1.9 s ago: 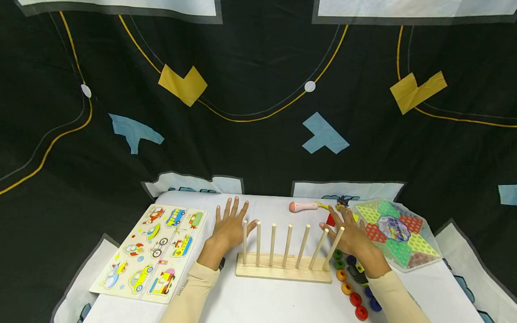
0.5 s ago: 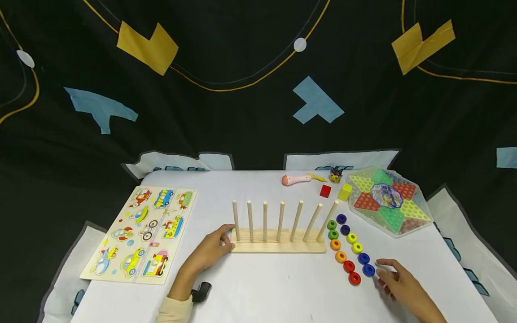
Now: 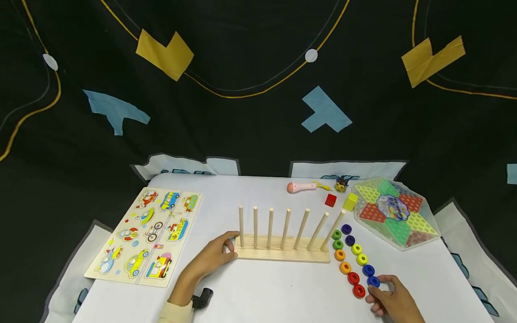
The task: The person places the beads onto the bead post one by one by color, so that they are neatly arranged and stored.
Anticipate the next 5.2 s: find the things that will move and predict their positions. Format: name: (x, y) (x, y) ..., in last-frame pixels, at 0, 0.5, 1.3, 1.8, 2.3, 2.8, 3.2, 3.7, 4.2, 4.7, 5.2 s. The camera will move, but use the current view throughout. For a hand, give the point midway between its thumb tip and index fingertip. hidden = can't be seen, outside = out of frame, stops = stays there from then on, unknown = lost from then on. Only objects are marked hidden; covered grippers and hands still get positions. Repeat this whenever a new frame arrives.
blue bead: (373, 282) (390, 278) (260, 199) (246, 202) (242, 244) stops
blue bead: (368, 270) (368, 270) (368, 270) (368, 270) (368, 270) (368, 270) (368, 270) (367, 270) (383, 239) (292, 198) (248, 201)
right hand: (367, 283) (381, 275) (252, 203) (236, 204) (241, 199) (346, 192) (365, 248) (358, 267) (373, 239) (283, 201) (238, 204)

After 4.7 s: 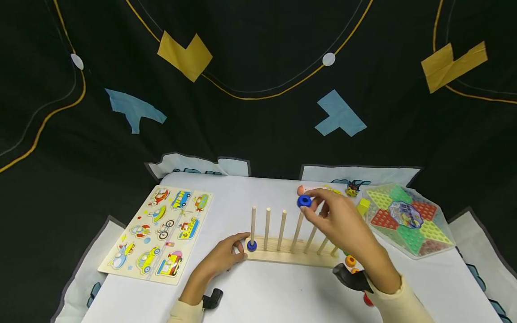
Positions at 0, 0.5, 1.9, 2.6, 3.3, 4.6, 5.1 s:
blue bead: (305, 201) (259, 203) (251, 241) stops
yellow bead: (373, 265) (373, 265) (373, 265) (372, 266) (373, 263) (267, 193) (268, 201)
right hand: (297, 204) (251, 205) (333, 195) (365, 259) (365, 261) (259, 197) (260, 205)

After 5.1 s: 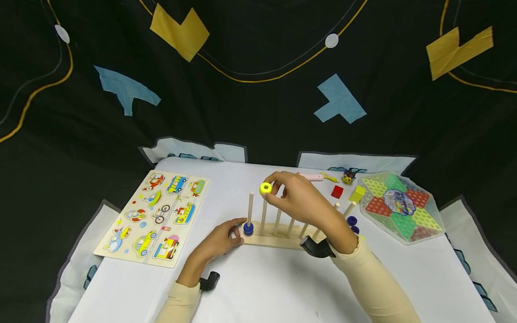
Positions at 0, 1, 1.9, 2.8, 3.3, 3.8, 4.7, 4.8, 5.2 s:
yellow bead: (266, 188) (262, 232) stops
yellow bead: (360, 241) (360, 241) (360, 241) (367, 234) (371, 182) (294, 182) (267, 191) (267, 191) (262, 228)
right hand: (259, 192) (273, 183) (356, 237) (359, 231) (363, 183) (288, 185) (263, 193) stops

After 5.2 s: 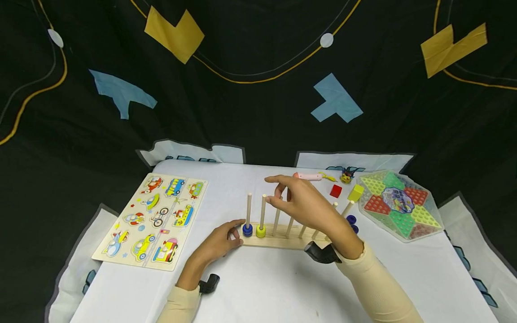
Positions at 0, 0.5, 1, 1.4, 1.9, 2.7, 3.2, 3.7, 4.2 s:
purple bead: (355, 229) (355, 229) (355, 229) (355, 229) (353, 229) (359, 216) (351, 180) (302, 185) (284, 193)
right hand: (260, 191) (323, 174) (366, 201) (348, 224) (344, 227) (348, 215) (340, 183) (292, 187) (273, 196)

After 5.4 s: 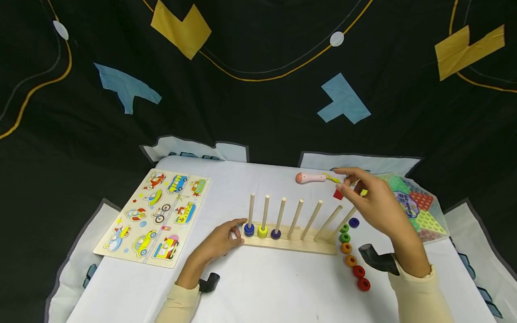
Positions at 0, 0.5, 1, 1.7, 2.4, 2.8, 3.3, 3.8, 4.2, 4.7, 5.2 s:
purple bead: (354, 223) (354, 223) (354, 222) (355, 223) (346, 184) (296, 193) (284, 199) (276, 231) stops
right hand: (328, 180) (355, 203) (346, 222) (347, 222) (337, 186) (289, 196) (277, 199) (294, 189) (364, 183) (343, 222) (331, 225)

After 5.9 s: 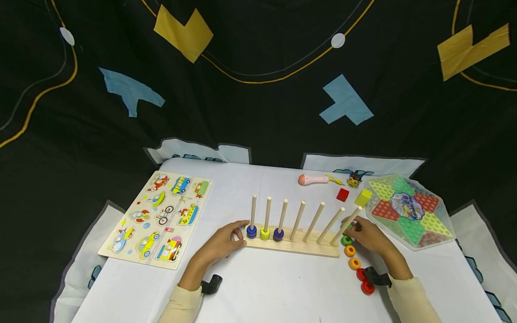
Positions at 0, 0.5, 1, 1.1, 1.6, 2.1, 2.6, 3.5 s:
green bead: (347, 227) (364, 200) (337, 189) (323, 193) (305, 200) (291, 237) stops
right hand: (335, 225) (353, 201) (328, 192) (315, 196) (296, 204) (318, 193) (365, 211) (336, 239)

